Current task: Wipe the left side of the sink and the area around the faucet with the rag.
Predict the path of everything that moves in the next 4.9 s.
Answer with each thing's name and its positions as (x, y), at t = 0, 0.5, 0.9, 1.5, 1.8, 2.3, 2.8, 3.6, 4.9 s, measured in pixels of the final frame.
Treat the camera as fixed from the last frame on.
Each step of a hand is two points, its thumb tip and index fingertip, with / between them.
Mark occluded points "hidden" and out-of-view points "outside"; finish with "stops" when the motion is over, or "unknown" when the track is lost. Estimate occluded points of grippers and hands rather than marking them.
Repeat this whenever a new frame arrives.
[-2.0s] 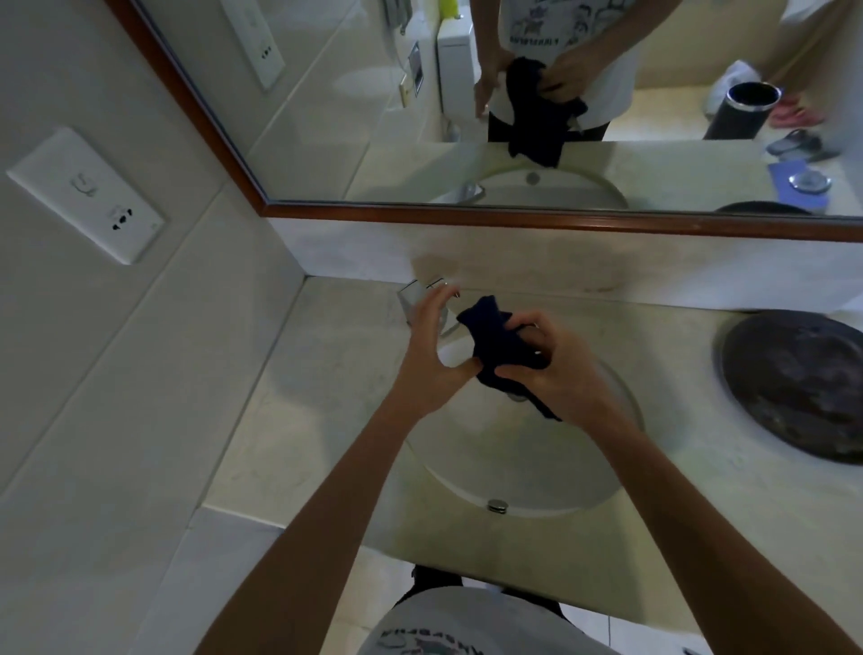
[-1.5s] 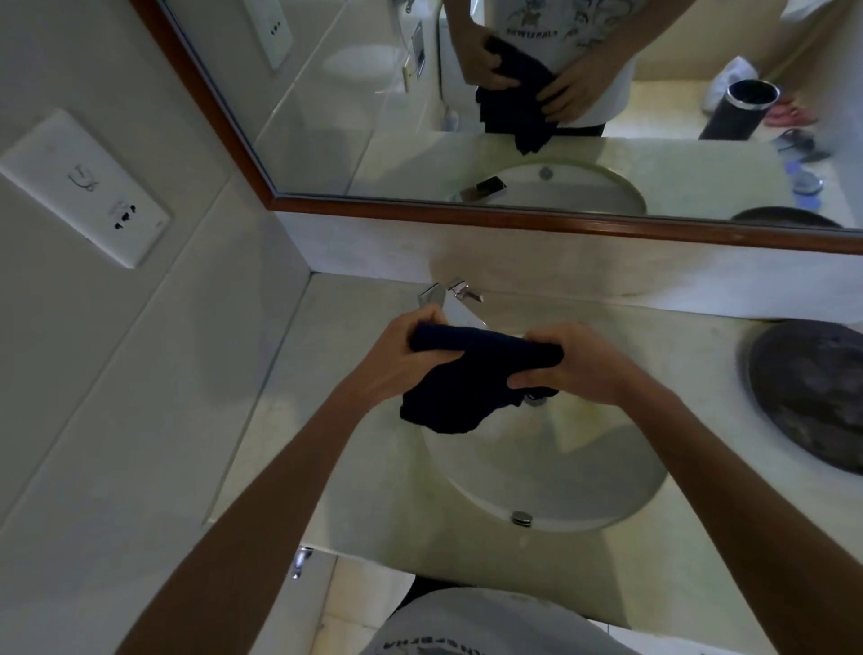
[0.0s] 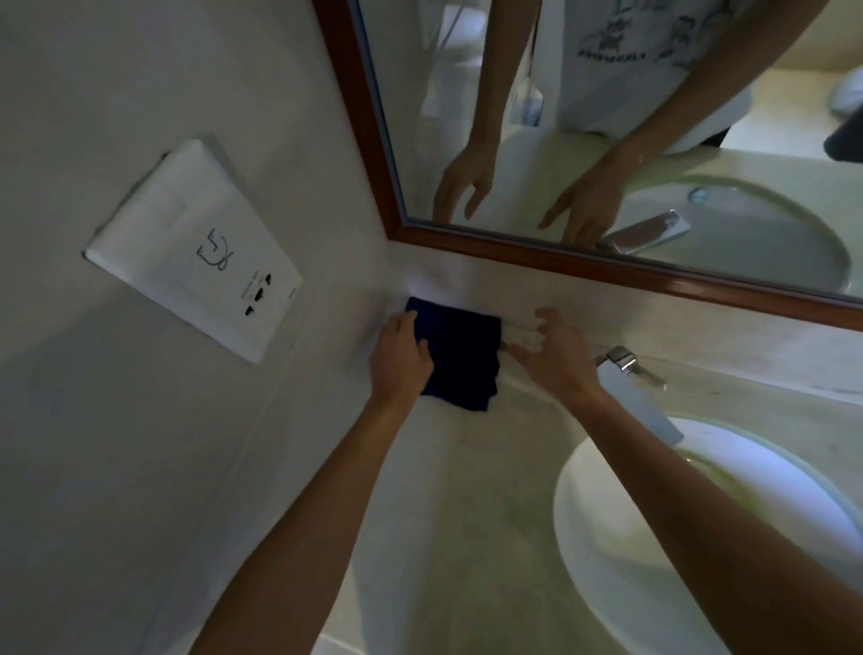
dark blue rag: (454, 352) (444, 356) (434, 377) (382, 541) (366, 586) outside outside outside (489, 371)
left hand: (419, 341)/(413, 318) (463, 320)/(427, 307) (452, 349)/(422, 326) (399, 505)/(370, 471) (385, 552)/(357, 516) (543, 614)/(492, 573) outside/(611, 618) outside (518, 350)/(493, 329)
right hand: (510, 347)/(538, 319) (574, 395)/(571, 357) (585, 385)/(578, 365) (591, 420)/(592, 363) (586, 424)/(589, 364) (579, 431)/(588, 364) (582, 429)/(585, 366) (588, 431)/(589, 376) (587, 425)/(582, 367)

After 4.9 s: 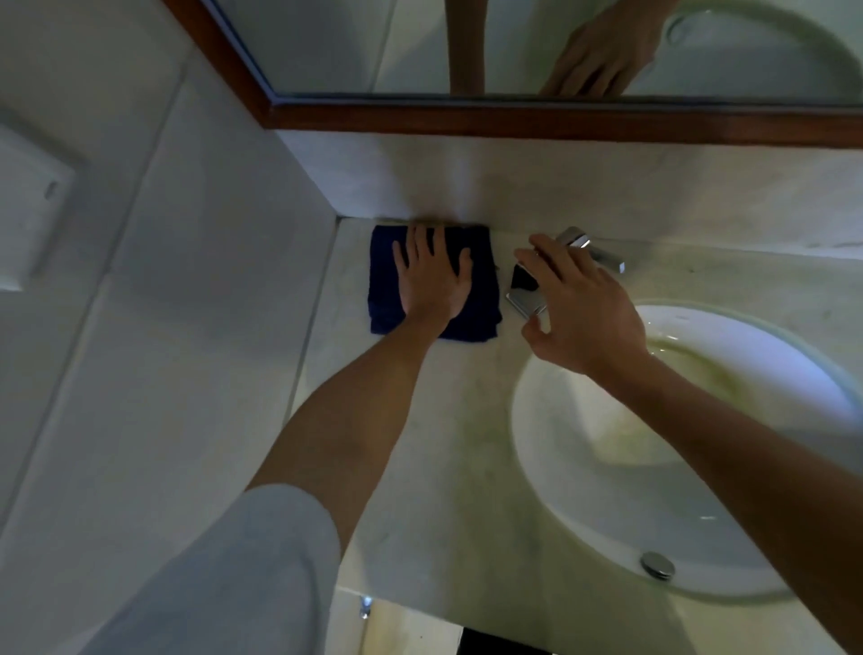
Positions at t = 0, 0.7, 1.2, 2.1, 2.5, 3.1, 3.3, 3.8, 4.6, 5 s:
dark blue rag: (434, 282) (399, 420) (518, 590) (459, 271) (456, 369) (649, 616) (655, 613) (472, 431) (470, 304) (460, 299)
left hand: (462, 253)/(435, 233) (430, 399)/(408, 358) (547, 547)/(491, 510) (485, 246)/(469, 231) (484, 344)/(464, 321) (666, 569)/(619, 532) (673, 572)/(628, 535) (484, 396)/(458, 367) (471, 258)/(444, 239) (457, 272)/(447, 257)

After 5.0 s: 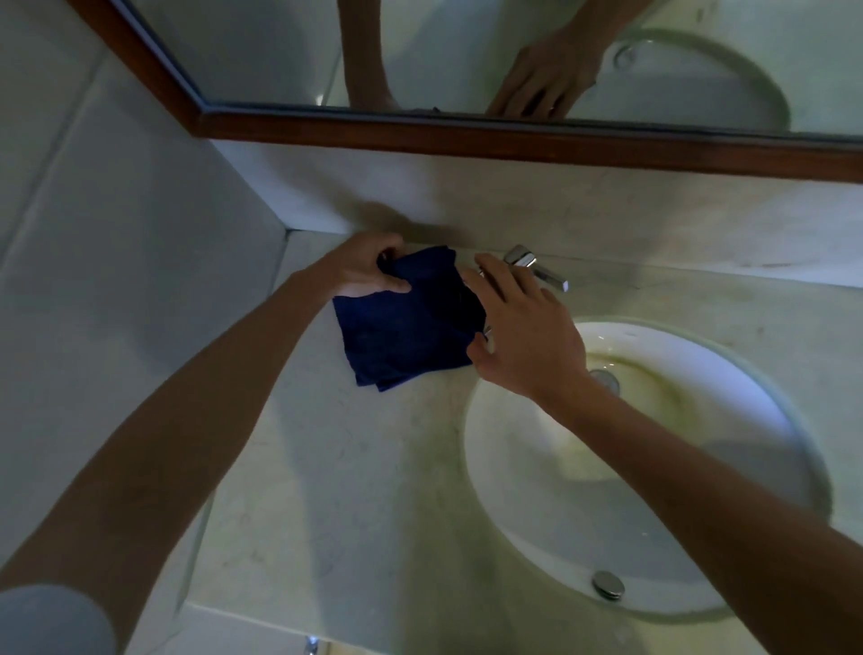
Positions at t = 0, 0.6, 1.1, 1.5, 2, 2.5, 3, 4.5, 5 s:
dark blue rag: (410, 316) (419, 283) (454, 256) (476, 256) (508, 260) (497, 258) (582, 276) (456, 345) (465, 368)
left hand: (407, 288)/(397, 273) (411, 312)/(390, 257) (448, 280)/(454, 242) (451, 261)/(442, 250) (423, 295)/(427, 273) (431, 321)/(426, 296) (431, 317)/(428, 303) (403, 322)/(407, 306) (412, 358)/(424, 335)
right hand: (482, 339)/(472, 272) (481, 338)/(471, 273) (482, 334)/(473, 271) (478, 334)/(471, 271) (622, 298)/(619, 263) (524, 284)/(531, 263) (575, 298)/(593, 247) (434, 351)/(443, 327) (469, 399)/(502, 340)

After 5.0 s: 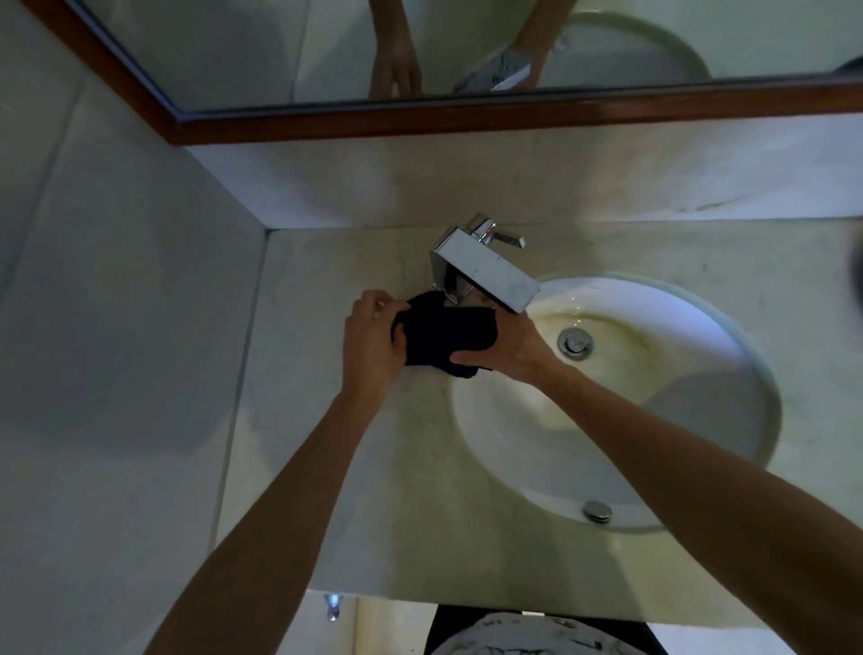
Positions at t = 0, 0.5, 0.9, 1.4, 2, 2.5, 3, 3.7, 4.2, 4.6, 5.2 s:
dark blue rag: (445, 334) (454, 343) (497, 377) (633, 362) (691, 353) (698, 335) (682, 345) (595, 254) (702, 265) (778, 271) (796, 336)
left hand: (396, 330)/(404, 308) (427, 354)/(429, 320) (483, 367)/(482, 340) (614, 341)/(627, 329) (668, 320)/(722, 334) (656, 325)/(663, 338) (651, 330)/(651, 329) (554, 258)/(521, 244) (593, 367)/(595, 353) (621, 447)/(614, 448) (642, 474)/(617, 465)
right hand: (451, 359)/(476, 305) (481, 360)/(476, 320) (526, 357)/(549, 372) (670, 338)/(660, 330) (718, 290)/(698, 253) (721, 315)/(699, 293) (732, 342)/(731, 298) (570, 272)/(570, 246) (681, 272)/(678, 239) (757, 252)/(759, 237) (762, 316)/(777, 282)

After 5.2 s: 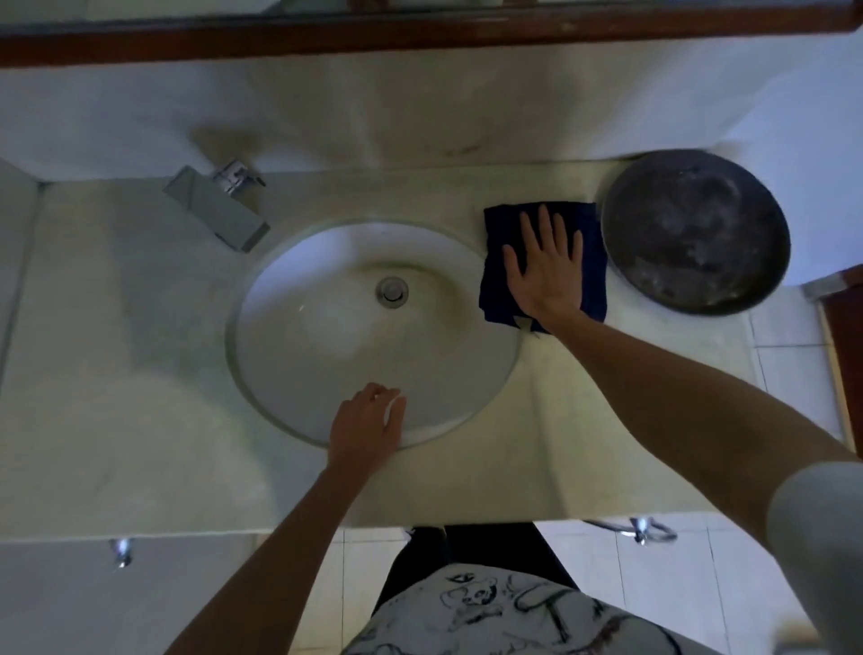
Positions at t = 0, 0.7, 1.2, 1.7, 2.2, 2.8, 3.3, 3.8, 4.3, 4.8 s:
dark blue rag: (543, 266) (694, 406) (670, 464) (444, 470) (406, 456) (621, 379) (534, 270) (543, 365) (464, 461) (464, 470)
left hand: (398, 397)/(396, 396) (393, 391)/(380, 415) (396, 391)/(387, 417) (391, 381)/(409, 412) (408, 406)/(405, 377) (625, 342)/(601, 311) (433, 345)/(438, 332) (399, 390)/(407, 385) (446, 428)/(435, 418) (499, 452)/(509, 422)
right hand: (510, 248)/(530, 218) (666, 383)/(684, 344) (641, 447)/(659, 406) (408, 453)/(437, 413) (395, 430)/(423, 388) (629, 347)/(663, 315) (504, 249)/(531, 222) (506, 350)/(537, 317) (444, 435)/(482, 403) (508, 484)/(495, 384)

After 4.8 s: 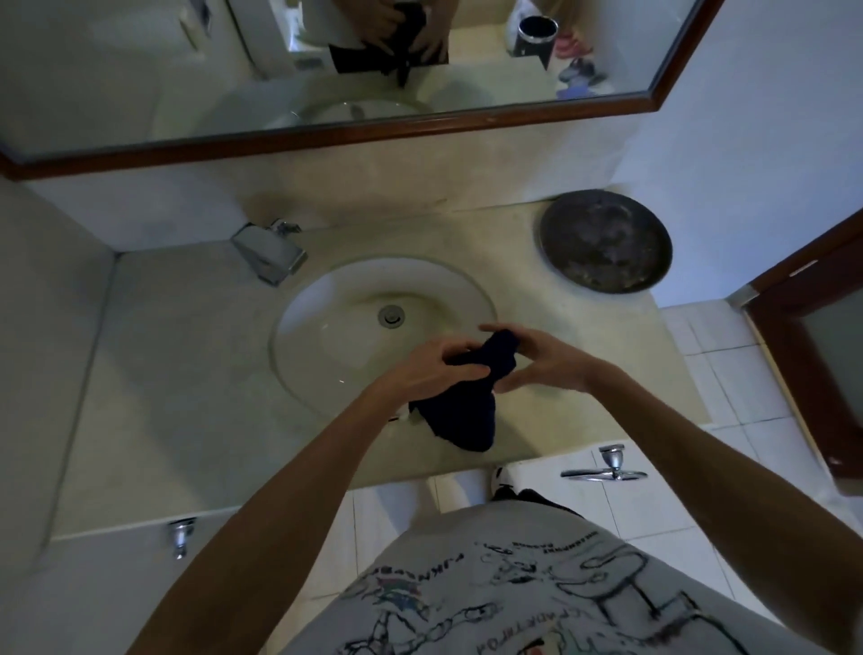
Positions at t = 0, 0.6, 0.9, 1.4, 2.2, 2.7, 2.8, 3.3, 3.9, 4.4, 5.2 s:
dark blue rag: (467, 392) (507, 326) (504, 301) (523, 329) (491, 335) (428, 280) (408, 251) (413, 242) (486, 347) (421, 389) (269, 348)
left hand: (488, 368)/(492, 354) (488, 337)/(457, 346) (484, 285)/(479, 304) (528, 306)/(519, 297) (471, 315)/(466, 315) (394, 273)/(388, 278) (384, 303)/(372, 307) (378, 371)/(384, 371) (361, 373)/(366, 368) (304, 405)/(309, 388) (268, 395)/(266, 389)
right hand: (498, 393)/(479, 334) (505, 306)/(504, 295) (512, 279)/(524, 272) (540, 313)/(538, 271) (497, 345)/(503, 330) (408, 266)/(423, 271) (390, 241)/(405, 245) (399, 234)/(421, 235) (475, 336)/(502, 343) (416, 380)/(435, 377) (246, 336)/(267, 324)

